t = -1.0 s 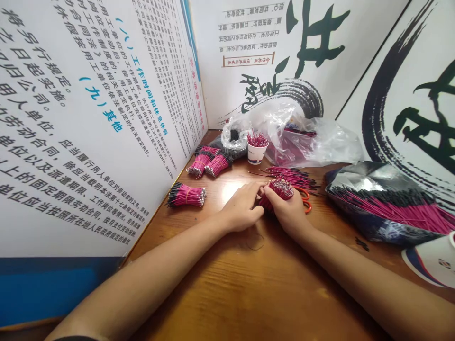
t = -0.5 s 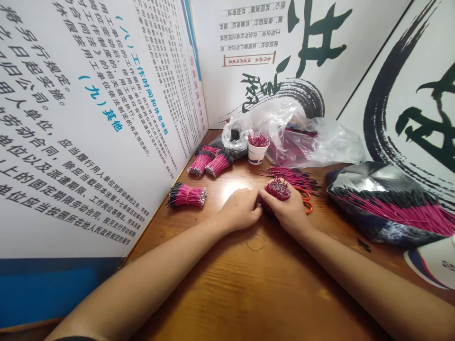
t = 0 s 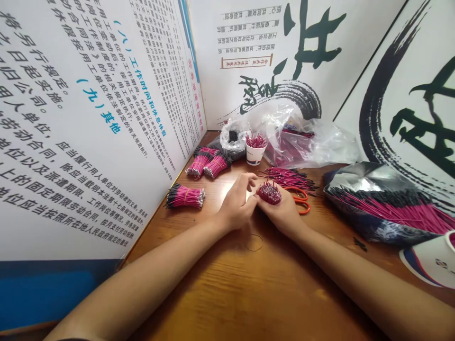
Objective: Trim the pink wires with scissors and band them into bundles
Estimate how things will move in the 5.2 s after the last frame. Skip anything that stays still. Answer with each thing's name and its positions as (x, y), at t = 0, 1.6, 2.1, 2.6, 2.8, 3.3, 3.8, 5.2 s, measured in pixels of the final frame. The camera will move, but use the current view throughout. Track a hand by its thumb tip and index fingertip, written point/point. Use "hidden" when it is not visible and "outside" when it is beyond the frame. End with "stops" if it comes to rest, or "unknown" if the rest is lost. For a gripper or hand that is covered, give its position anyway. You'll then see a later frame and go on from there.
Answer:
bundle of pink wires: (269, 196) (272, 204) (266, 197) (272, 199) (271, 199) (272, 204) (268, 206) hidden
left hand: (253, 196)/(258, 181) (284, 205)/(282, 195) outside (283, 195)/(293, 187) (281, 202)/(285, 193) (280, 204)/(291, 192) (279, 205)/(288, 193) (275, 207)/(291, 196)

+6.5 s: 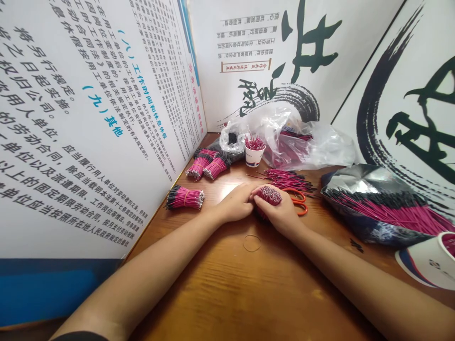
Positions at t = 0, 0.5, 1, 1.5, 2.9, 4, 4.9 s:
thin rubber band: (252, 243) (252, 243) (252, 243) (252, 243) hidden (249, 192) (255, 187)
left hand: (252, 202)/(271, 193) (259, 211)/(273, 190) (277, 224)/(275, 185) (273, 216)/(272, 184) (254, 238)/(252, 242) (248, 188)/(255, 183) (271, 199)/(266, 183)
right hand: (253, 197)/(253, 196) (258, 192)/(261, 194) (262, 189)/(266, 194) (262, 189)/(263, 191) (263, 189)/(267, 192) (256, 197)/(254, 191) (257, 195)/(263, 176)

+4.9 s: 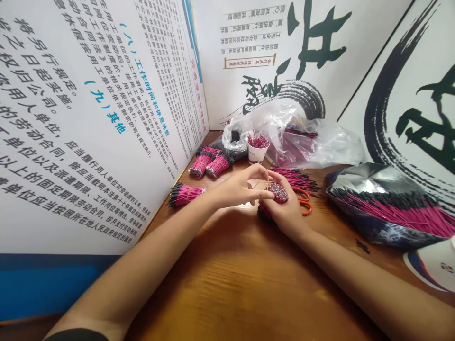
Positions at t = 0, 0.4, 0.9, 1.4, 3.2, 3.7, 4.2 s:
bundle of pink wires: (273, 197) (272, 196) (274, 199) (274, 199) (269, 201) (261, 196) (265, 198)
left hand: (275, 197)/(270, 181) (284, 208)/(278, 188) (286, 208)/(281, 191) (286, 203)/(280, 192) (275, 200)/(272, 202) (263, 185)/(262, 189) (268, 184)/(268, 189)
right hand: (261, 193)/(266, 174) (256, 201)/(266, 170) (255, 201)/(267, 166) (253, 202)/(264, 168) (253, 204)/(256, 200) (247, 208)/(251, 190) (252, 209)/(251, 197)

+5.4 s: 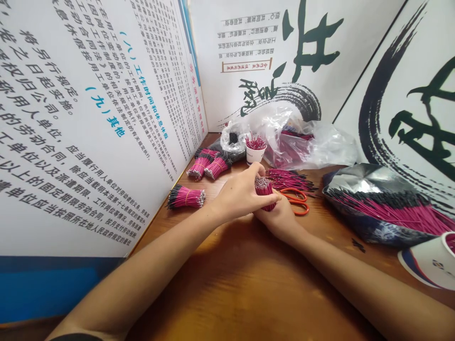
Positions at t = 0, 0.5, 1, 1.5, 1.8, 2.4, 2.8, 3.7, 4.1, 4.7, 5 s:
bundle of pink wires: (265, 194) (269, 190) (275, 188) (271, 189) (267, 191) (264, 193) (266, 191) (268, 190) (264, 193) stops
thin rubber band: (264, 196) (265, 191) (273, 193) (271, 194) (267, 197) (265, 198) (266, 197) (269, 196) (265, 199) stops
left hand: (276, 198)/(266, 178) (279, 201)/(260, 168) (264, 184)/(261, 183) (252, 193)/(258, 194) (252, 200)/(258, 197) (252, 202)/(258, 200) (256, 184)/(254, 185) (255, 191)/(255, 188) (255, 201)/(256, 203) (256, 197)/(255, 199) (254, 183)/(251, 186)
right hand: (251, 204)/(253, 197) (256, 201)/(258, 193) (257, 193)/(262, 189) (254, 196)/(258, 187) (251, 199)/(254, 190) (250, 200)/(253, 194) (250, 199)/(254, 192) (253, 197)/(257, 191) (249, 202)/(252, 195) stops

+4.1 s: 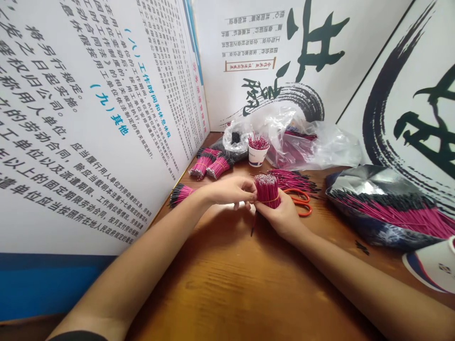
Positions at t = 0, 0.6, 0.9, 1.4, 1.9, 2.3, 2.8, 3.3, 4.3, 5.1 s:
bundle of pink wires: (267, 193) (266, 194) (267, 192) (267, 192) (264, 193) (263, 196) (261, 197) (257, 192) (262, 197) (268, 192)
left hand: (258, 201)/(259, 203) (259, 198)/(258, 199) (257, 184)/(254, 186) (256, 178)/(255, 180) (277, 197)/(262, 182) (272, 191)/(257, 193) (268, 189)/(255, 192) (264, 186)/(251, 188) (269, 190)/(260, 192) (270, 194)/(268, 186)
right hand: (252, 202)/(255, 195) (254, 203)/(256, 194) (254, 202)/(257, 195) (255, 201)/(257, 195) (253, 203)/(253, 194) (252, 209)/(254, 201) (250, 209)/(251, 199) (251, 199)/(249, 191) (247, 212)/(250, 197) (253, 203)/(255, 195)

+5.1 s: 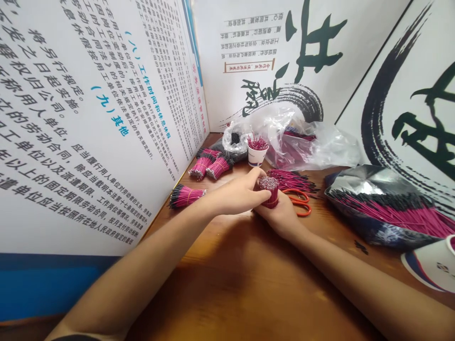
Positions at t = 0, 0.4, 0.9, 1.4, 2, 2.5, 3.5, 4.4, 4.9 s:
bundle of pink wires: (267, 192) (262, 196) (266, 198) hidden hidden hidden (257, 197) (257, 199) (263, 196)
left hand: (269, 194)/(268, 186) (268, 204)/(260, 198) (271, 197)/(263, 195) (267, 194)/(262, 192) (267, 195)/(262, 194) (264, 194)/(259, 194) (271, 193)/(269, 194) (253, 184)/(269, 186) (271, 216)/(275, 201)
right hand: (253, 203)/(255, 195) (249, 209)/(251, 202) (252, 208)/(253, 200) (251, 206)/(253, 204) (250, 207)/(254, 203) (247, 207)/(249, 202) (249, 207)/(252, 196) (249, 203)/(253, 185) (256, 195)/(256, 189)

